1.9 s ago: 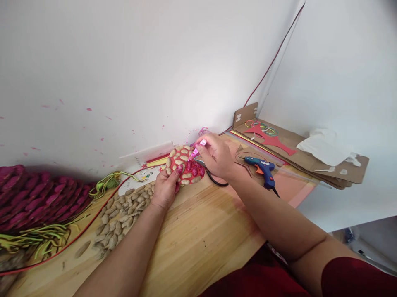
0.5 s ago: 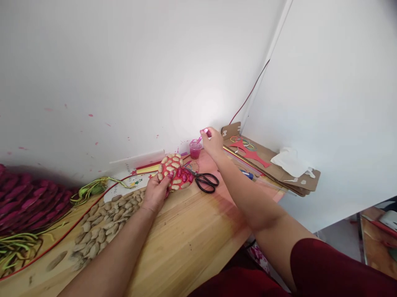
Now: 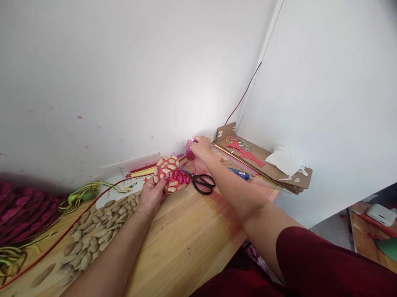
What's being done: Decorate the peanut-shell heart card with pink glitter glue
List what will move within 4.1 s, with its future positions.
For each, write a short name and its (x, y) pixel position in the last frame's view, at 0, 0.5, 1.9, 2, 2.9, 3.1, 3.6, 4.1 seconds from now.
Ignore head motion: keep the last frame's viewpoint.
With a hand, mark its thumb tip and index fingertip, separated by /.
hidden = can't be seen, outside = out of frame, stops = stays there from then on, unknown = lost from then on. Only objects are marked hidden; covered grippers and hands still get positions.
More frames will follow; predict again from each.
pink and white glitter glue brush: (194, 141) (194, 141) (187, 155) (185, 156) stops
left hand: (173, 175)/(166, 181) (172, 175)/(165, 182) (167, 172)/(158, 181) stops
right hand: (188, 141)/(190, 145) (190, 140)/(192, 143) (190, 148)/(188, 152) (188, 150)/(187, 153) (183, 155)/(182, 158) stops

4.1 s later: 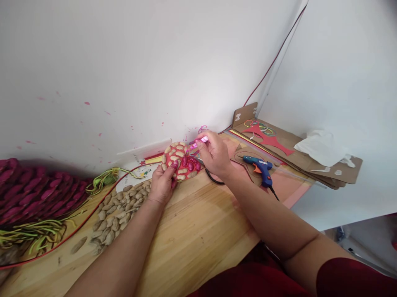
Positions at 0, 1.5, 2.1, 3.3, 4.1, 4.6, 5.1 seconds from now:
right hand: (197, 140)/(196, 143) (196, 141)/(197, 145) (195, 143)/(195, 147) (195, 145)/(193, 147) (195, 143)/(194, 146) (200, 138)/(200, 141) (204, 132)/(203, 136)

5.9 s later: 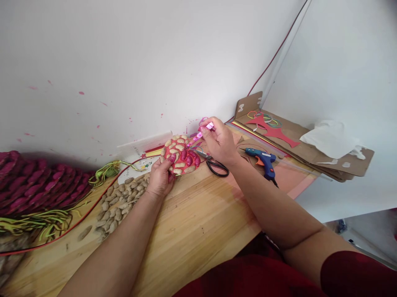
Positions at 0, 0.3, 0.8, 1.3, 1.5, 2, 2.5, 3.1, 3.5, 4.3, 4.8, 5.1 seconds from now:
left hand: (177, 154)/(169, 164) (179, 155)/(172, 163) (182, 156)/(178, 157) (182, 156)/(178, 156) (182, 156)/(179, 159) (183, 157)/(179, 161) (181, 156)/(179, 159) (181, 157)/(179, 159) (183, 156)/(177, 162) (181, 159)/(180, 158) stops
right hand: (201, 126)/(201, 131) (201, 127)/(201, 131) (201, 127)/(200, 131) (200, 126)/(201, 131) (198, 128)/(199, 132) (197, 130)/(197, 134) (197, 130)/(197, 134) (200, 127)/(200, 131) (201, 127)/(200, 131) (195, 134)/(193, 137) stops

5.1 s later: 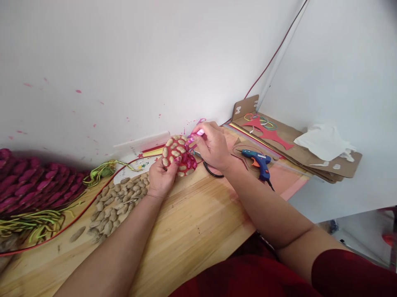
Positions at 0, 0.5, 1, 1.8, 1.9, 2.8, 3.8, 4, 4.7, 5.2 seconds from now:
pink and white glitter glue brush: (194, 137) (193, 138) (194, 137) (197, 134) (195, 135) (198, 133) (197, 134) (197, 134) (197, 133) (203, 129)
right hand: (194, 134)/(192, 136) (193, 135)/(191, 137) (192, 134)/(192, 135) (197, 128)/(196, 131) (196, 129)/(194, 133) (199, 127)/(197, 130) (198, 128)/(196, 131) (197, 129)/(196, 131) (198, 128)/(196, 130) (205, 121)/(204, 125)

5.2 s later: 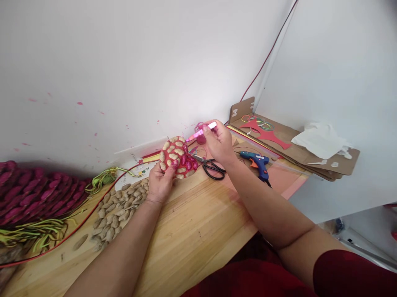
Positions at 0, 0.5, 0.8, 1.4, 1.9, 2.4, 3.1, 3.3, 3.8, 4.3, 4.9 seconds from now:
peanut-shell heart card: (177, 158) (173, 161) (173, 162) (172, 161) (172, 162) (172, 161) (170, 163) stops
left hand: (178, 161)/(176, 159) (167, 157)/(168, 153) (169, 158)/(169, 155) (167, 157)/(167, 154) (168, 157)/(166, 154) (167, 156)/(166, 153) (164, 156)/(166, 157) (166, 157)/(165, 160) (167, 156)/(164, 152) (165, 157)/(164, 152) (164, 156)/(164, 160)

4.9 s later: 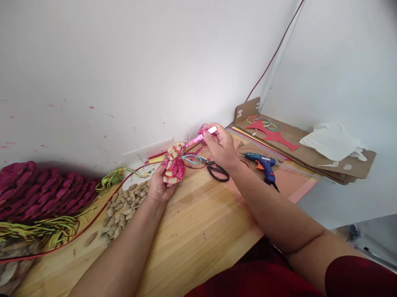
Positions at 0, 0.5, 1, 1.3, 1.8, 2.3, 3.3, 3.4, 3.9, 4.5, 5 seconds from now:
pink and white glitter glue brush: (201, 138) (198, 141) (201, 139) (199, 140) (195, 144) (197, 142) (197, 142) (195, 144) (195, 144) (198, 142) (198, 141)
right hand: (203, 131)/(200, 134) (200, 133)/(198, 137) (202, 132)/(199, 135) (199, 135)/(198, 136) (195, 139)/(194, 141) (197, 137)/(195, 139) (197, 138)/(195, 139) (195, 139)/(194, 142) (195, 139)/(194, 142) (198, 136)/(197, 139) (199, 135)/(198, 139)

